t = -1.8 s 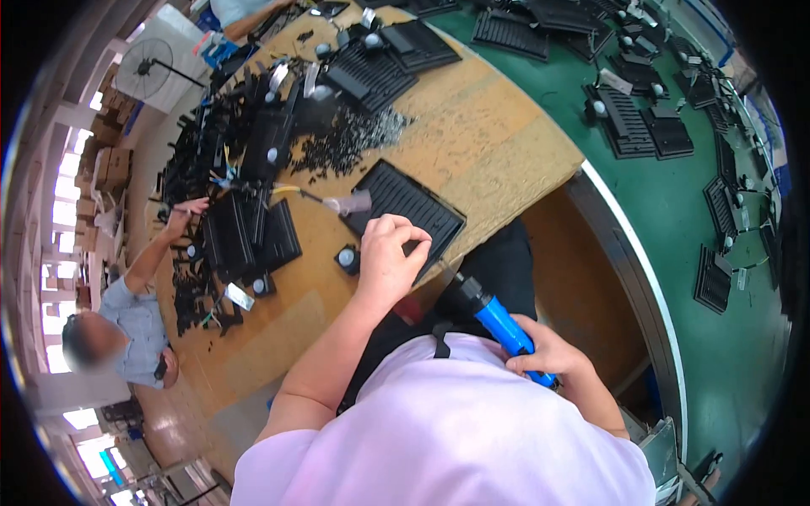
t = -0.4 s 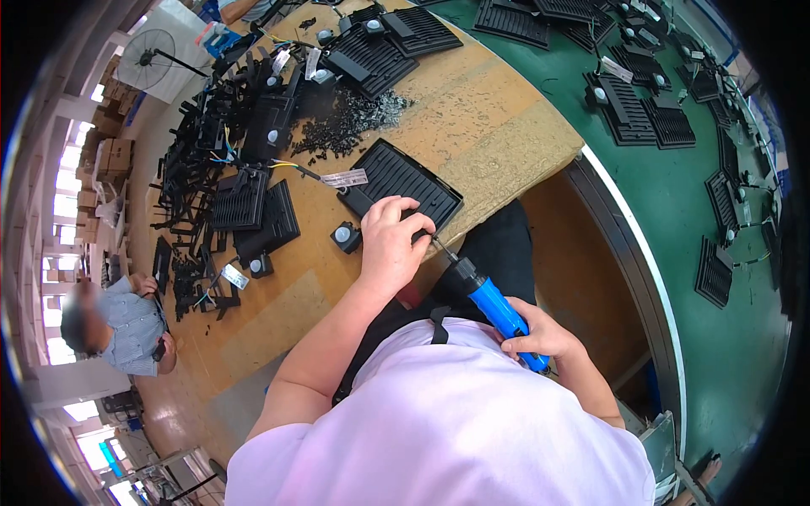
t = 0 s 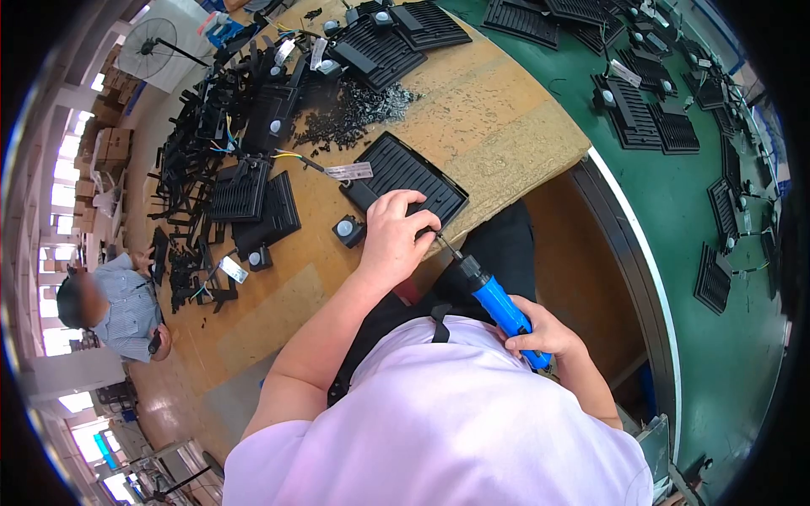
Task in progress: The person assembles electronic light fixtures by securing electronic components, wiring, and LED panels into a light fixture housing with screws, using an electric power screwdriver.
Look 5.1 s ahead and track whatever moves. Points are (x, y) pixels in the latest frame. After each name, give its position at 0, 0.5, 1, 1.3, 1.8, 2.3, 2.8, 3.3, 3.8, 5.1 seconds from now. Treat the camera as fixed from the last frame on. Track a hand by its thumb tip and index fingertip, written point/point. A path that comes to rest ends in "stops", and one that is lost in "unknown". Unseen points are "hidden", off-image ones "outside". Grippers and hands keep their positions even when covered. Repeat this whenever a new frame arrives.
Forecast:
blue electric screwdriver: (502, 311) (504, 306) (502, 306) (501, 308) (498, 308) (498, 309) (498, 308) (497, 302) (499, 299) (504, 269)
black ribbed floodlight with sensor: (405, 190) (404, 194) (404, 192) (402, 192) (402, 192) (404, 191) (404, 191) (401, 187) (399, 189) (227, 264)
left hand: (428, 235)/(433, 225) (427, 182)/(441, 165) (429, 184)/(440, 172) (428, 183)/(440, 172) (427, 184)/(440, 173) (428, 183)/(440, 173) (428, 183)/(440, 173) (424, 180)/(439, 158) (424, 180)/(439, 158) (192, 266)/(186, 250)
right hand: (506, 348)/(495, 306) (508, 345)/(498, 302) (505, 346)/(497, 301) (504, 348)/(494, 306) (504, 346)/(490, 310) (499, 347)/(492, 307) (499, 344)/(490, 307) (496, 336)/(488, 303) (508, 323)/(489, 311) (503, 301)/(506, 279)

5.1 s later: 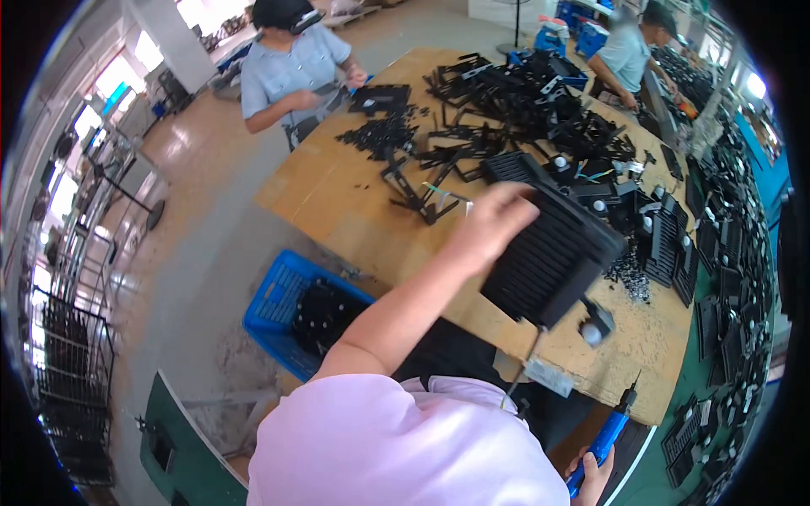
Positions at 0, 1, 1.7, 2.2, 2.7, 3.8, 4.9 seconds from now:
blue electric screwdriver: (605, 439) (580, 421) (571, 431) outside hidden (702, 476) (686, 381)
black ribbed floodlight with sensor: outside outside outside outside outside (661, 465) (636, 375)
left hand: (532, 214)/(527, 190) (335, 355)/(333, 356) (330, 324)/(328, 328) (429, 316)/(433, 310) unknown
right hand: (587, 453)/(596, 444) (564, 427)/(585, 414) (547, 438)/(562, 434) outside unknown

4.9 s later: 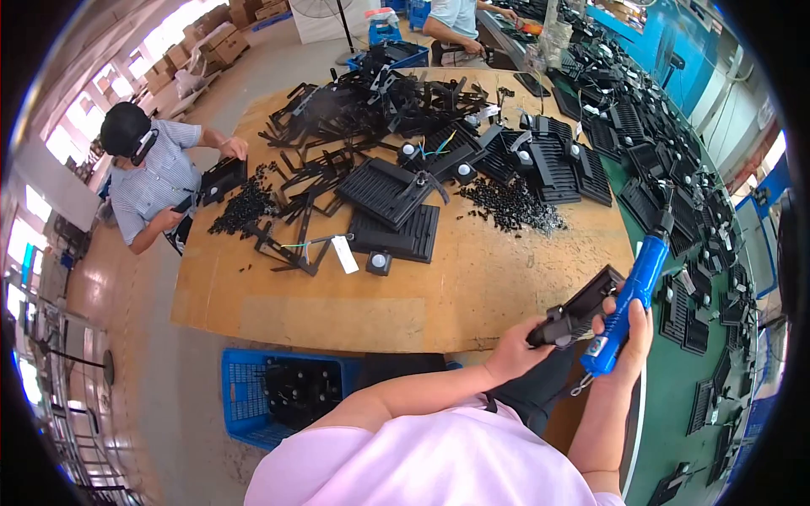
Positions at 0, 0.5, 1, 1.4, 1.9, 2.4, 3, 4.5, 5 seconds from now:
blue electric screwdriver: (634, 293) (614, 368) (640, 385) (643, 378) (632, 373) (627, 379) (624, 382) (560, 403) (564, 405)
black ribbed floodlight with sensor: (582, 307) (492, 292) (527, 300) stops
black U-shaped metal bracket: hidden hidden hidden hidden (266, 217) (474, 304) (497, 300) (497, 280) (497, 280)
left hand: (547, 346)/(547, 321) (505, 246)/(504, 250) (535, 241)/(532, 242) (312, 218)/(298, 224) (279, 199)/(275, 199) (475, 318)/(482, 312) (502, 308)/(512, 301) (541, 298)/(546, 300) (550, 305)/(554, 307)
right hand: (638, 299)/(630, 283) (607, 388)/(609, 356) (631, 395)/(643, 367) (645, 381)/(648, 360) (632, 380)/(631, 357) (628, 392)/(623, 369) (626, 393)/(621, 373) (552, 436)/(557, 387) (564, 434)/(554, 392)

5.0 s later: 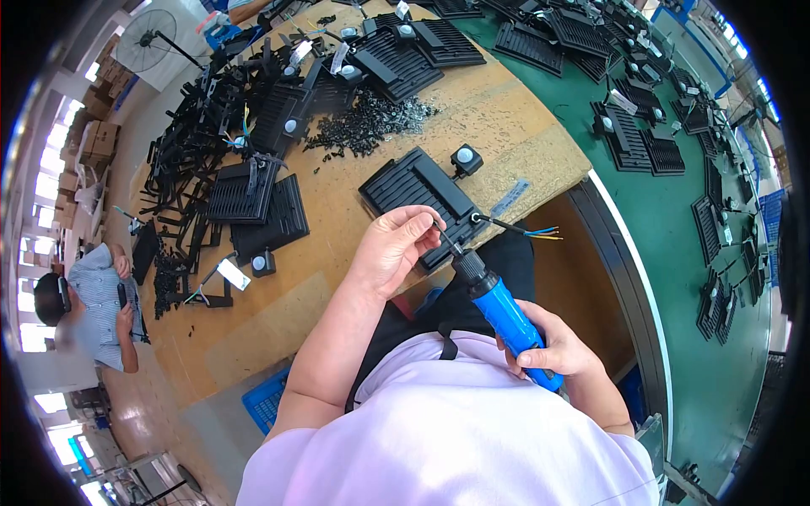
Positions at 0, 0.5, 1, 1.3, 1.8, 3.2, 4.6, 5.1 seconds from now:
blue electric screwdriver: (509, 321) (521, 325) (536, 320) (524, 329) (521, 328) (516, 323) stops
black U-shaped metal bracket: (372, 213) (372, 213) (385, 227) (384, 227) (384, 227) (384, 237) (376, 231) (383, 234)
small black screw: (437, 225) (456, 228) (482, 228) (468, 249) (465, 248) (462, 244) (460, 240) (463, 246)
left hand: (425, 216)/(434, 215) (443, 218)/(453, 217) (454, 259)/(450, 240) (453, 257)/(455, 246) (453, 256)/(453, 249) (418, 129)/(415, 129) (450, 240)/(453, 233) (460, 254)/(461, 241)
right hand: (516, 364)/(497, 306) (535, 358)/(504, 312) (535, 361)/(530, 302) (522, 360)/(520, 312) (517, 359)/(515, 311) (513, 355)/(510, 306) stops

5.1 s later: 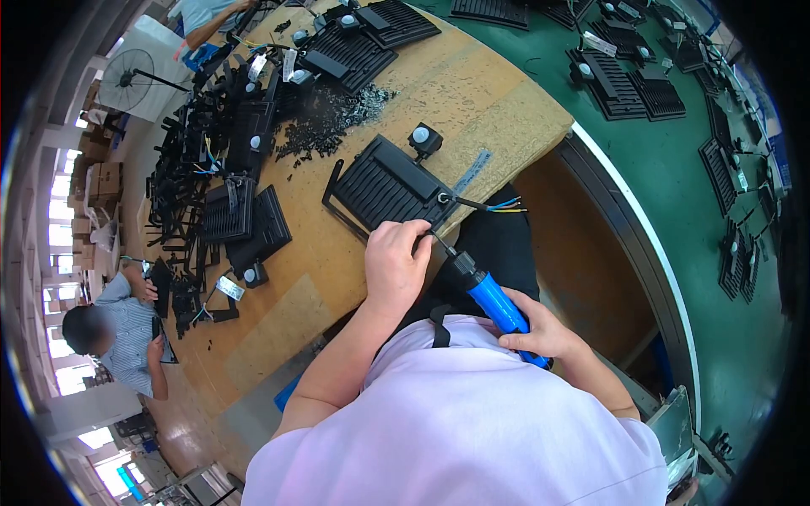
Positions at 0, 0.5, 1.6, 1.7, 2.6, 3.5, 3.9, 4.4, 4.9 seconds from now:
blue electric screwdriver: (500, 310) (503, 306) (504, 305) (505, 304) (499, 302) (498, 302) (542, 315) (554, 280) (532, 268)
black ribbed floodlight with sensor: (394, 192) (396, 191) (396, 196) (397, 195) (396, 196) (392, 195) (387, 196) (357, 217) (391, 191)
black U-shaped metal bracket: (356, 229) (359, 220) (347, 213) (347, 213) (347, 213) (347, 213) (355, 229) (339, 183) (404, 151)
left hand: (429, 239)/(426, 226) (428, 238)/(430, 229) (408, 177)/(396, 150) (415, 173)/(402, 147) (415, 177)/(405, 151) (416, 178)/(404, 152) (462, 233)/(446, 213) (321, 260)/(314, 252) (305, 203)/(306, 168)
right hand: (498, 345)/(495, 290) (502, 340)/(497, 291) (505, 336)/(495, 294) (506, 334)/(496, 294) (503, 332)/(494, 296) (499, 345)/(493, 294) (531, 356)/(536, 299) (541, 310)/(549, 264) (522, 300)/(531, 258)

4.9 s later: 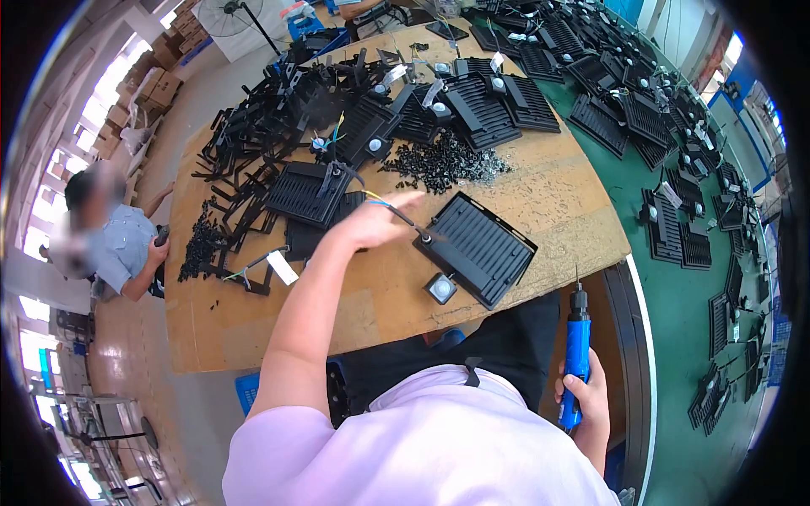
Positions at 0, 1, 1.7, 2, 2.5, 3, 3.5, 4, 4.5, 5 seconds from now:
blue electric screwdriver: (576, 357) (534, 377) (532, 381) (540, 380) (566, 373) (569, 371) (557, 374) (522, 381) (517, 372) (515, 372)
black ribbed floodlight with sensor: (477, 249) (477, 249) (477, 249) (477, 249) (477, 249) (477, 249) (473, 247) (456, 240) stops
small black screw: hidden (452, 281) (493, 297) (505, 292) (543, 276) (549, 278) (533, 290) (478, 305) (473, 294) (473, 293)
left hand: (404, 227)/(417, 196) (434, 280)/(440, 275) (485, 288)/(491, 282) (499, 285)/(506, 276) (515, 175)/(513, 169) (521, 175)/(519, 174) (491, 293)/(493, 292) (466, 293)/(465, 290) stops
right hand: (567, 377)/(572, 349) (528, 421)/(530, 363) (527, 422)/(523, 367) (534, 421)/(529, 367) (558, 411)/(555, 361) (559, 404)/(559, 361) (552, 407)/(548, 365) (516, 413)/(517, 366) (509, 403)/(510, 359) (508, 403)/(509, 357)

